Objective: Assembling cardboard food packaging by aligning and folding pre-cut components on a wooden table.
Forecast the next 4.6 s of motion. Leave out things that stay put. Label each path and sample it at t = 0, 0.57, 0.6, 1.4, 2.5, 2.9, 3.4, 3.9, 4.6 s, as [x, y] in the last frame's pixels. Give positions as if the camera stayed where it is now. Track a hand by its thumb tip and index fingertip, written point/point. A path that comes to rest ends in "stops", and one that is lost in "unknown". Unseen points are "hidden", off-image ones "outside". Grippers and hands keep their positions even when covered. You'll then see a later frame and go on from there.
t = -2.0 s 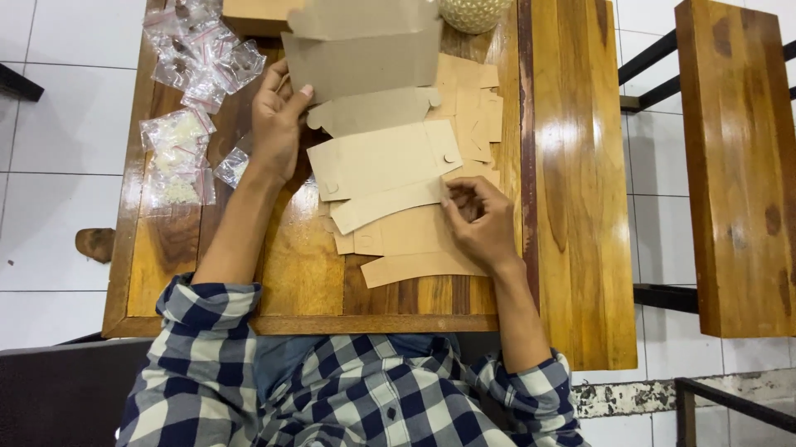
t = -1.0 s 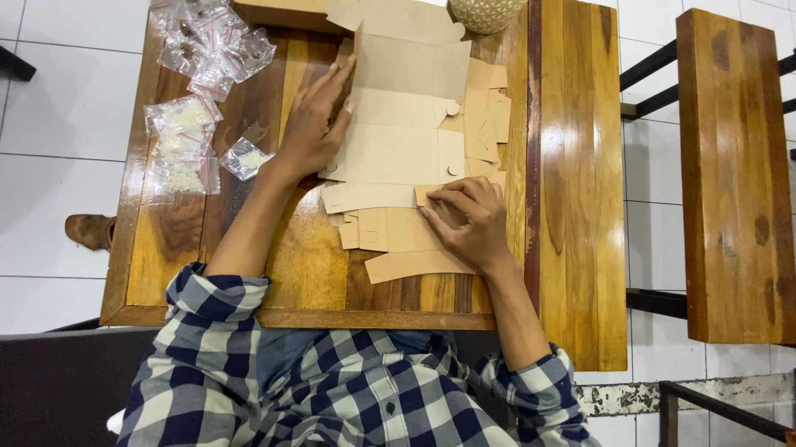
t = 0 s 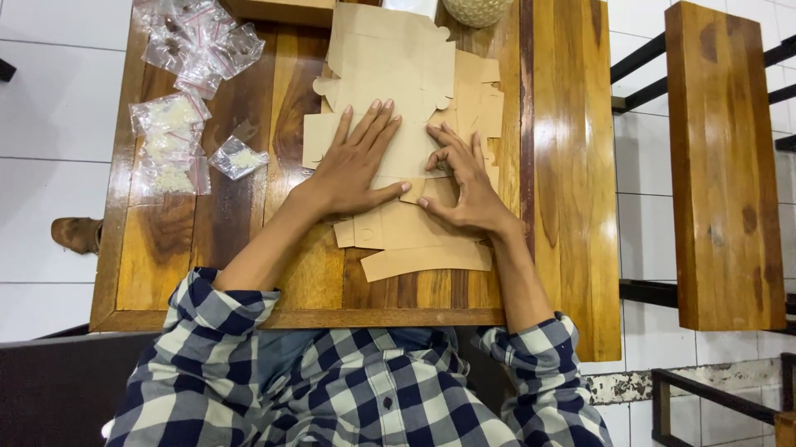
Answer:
left hand: [413, 188]/[401, 121] [409, 195]/[402, 119] stops
right hand: [414, 203]/[426, 170] [416, 188]/[427, 163] [416, 189]/[427, 163] [411, 211]/[417, 149] [414, 197]/[417, 147] [412, 206]/[414, 151] [419, 177]/[418, 151] [418, 193]/[416, 149] [414, 202]/[415, 147]

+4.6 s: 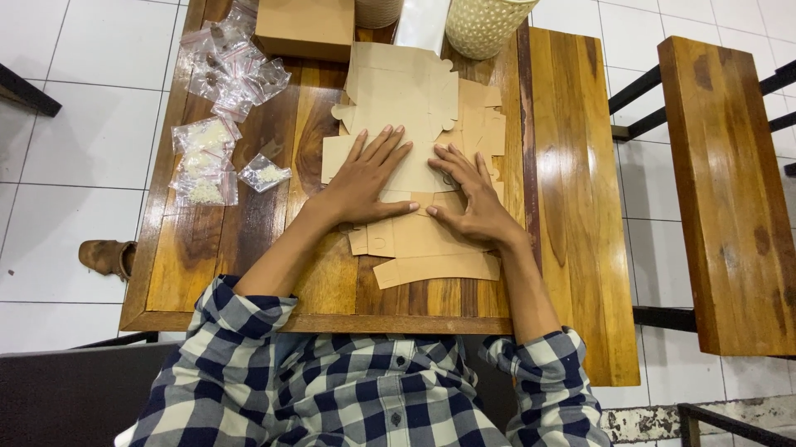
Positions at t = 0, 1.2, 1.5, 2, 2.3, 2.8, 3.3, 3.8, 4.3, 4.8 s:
left hand: [419, 210]/[414, 145] [336, 205]/[324, 204] [339, 205]/[330, 207] [357, 192]/[346, 199] [377, 192]/[364, 197] [370, 195]/[365, 189] [362, 191]/[363, 176] [364, 202]/[365, 178] [363, 194]/[364, 178] [365, 208]/[364, 183]
right hand: [424, 212]/[424, 161] [426, 203]/[419, 178] [429, 194]/[421, 175] [440, 189]/[429, 179] [426, 179]/[407, 165] [387, 186]/[393, 145] [384, 195]/[395, 145] stops

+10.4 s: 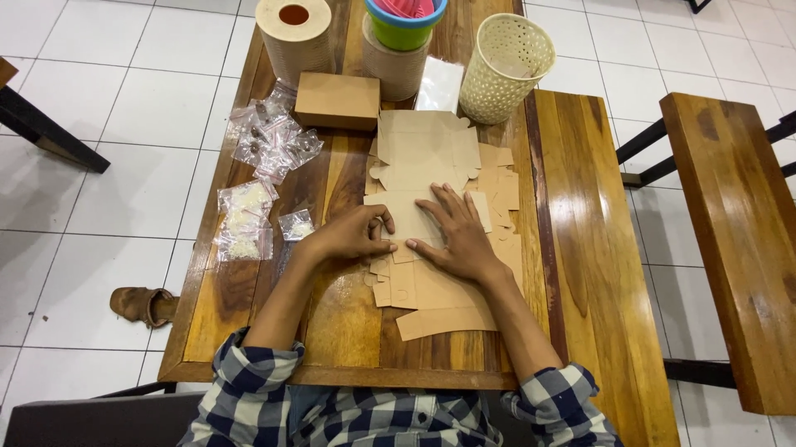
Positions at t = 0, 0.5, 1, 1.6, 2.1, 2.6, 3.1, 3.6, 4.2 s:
pale die-cut cardboard box blank: [425, 184] [426, 185] [425, 184] [426, 181] [433, 168] [425, 175] [419, 177] stops
left hand: [385, 253]/[389, 237] [385, 264]/[390, 237] [385, 265]/[388, 239] [389, 263]/[395, 246] [397, 221]/[397, 221] [402, 239]/[392, 253] [396, 231]/[382, 231] [410, 237]/[391, 225] [427, 252]/[435, 233]
right hand: [410, 243]/[415, 202] [408, 244]/[415, 204] [411, 241]/[416, 207] [471, 246]/[455, 231] [489, 224]/[486, 209] [482, 196]/[495, 198] [455, 216]/[464, 214] [429, 234]/[444, 221] [449, 239]/[449, 204]

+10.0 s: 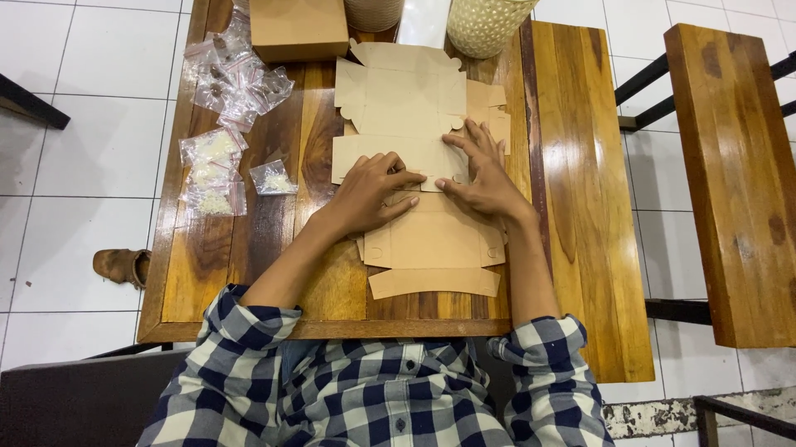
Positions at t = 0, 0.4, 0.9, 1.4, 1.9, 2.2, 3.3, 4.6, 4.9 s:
left hand: [414, 200]/[421, 181] [414, 200]/[421, 181] [413, 200]/[421, 181] [413, 201]/[421, 182] [383, 175]/[395, 136] [369, 163]/[379, 119] [363, 182]/[365, 148] stops
right hand: [435, 185]/[441, 139] [435, 188]/[441, 141] [436, 166]/[444, 141] [438, 178]/[441, 144] [440, 182]/[404, 145] [419, 198]/[375, 183] stops

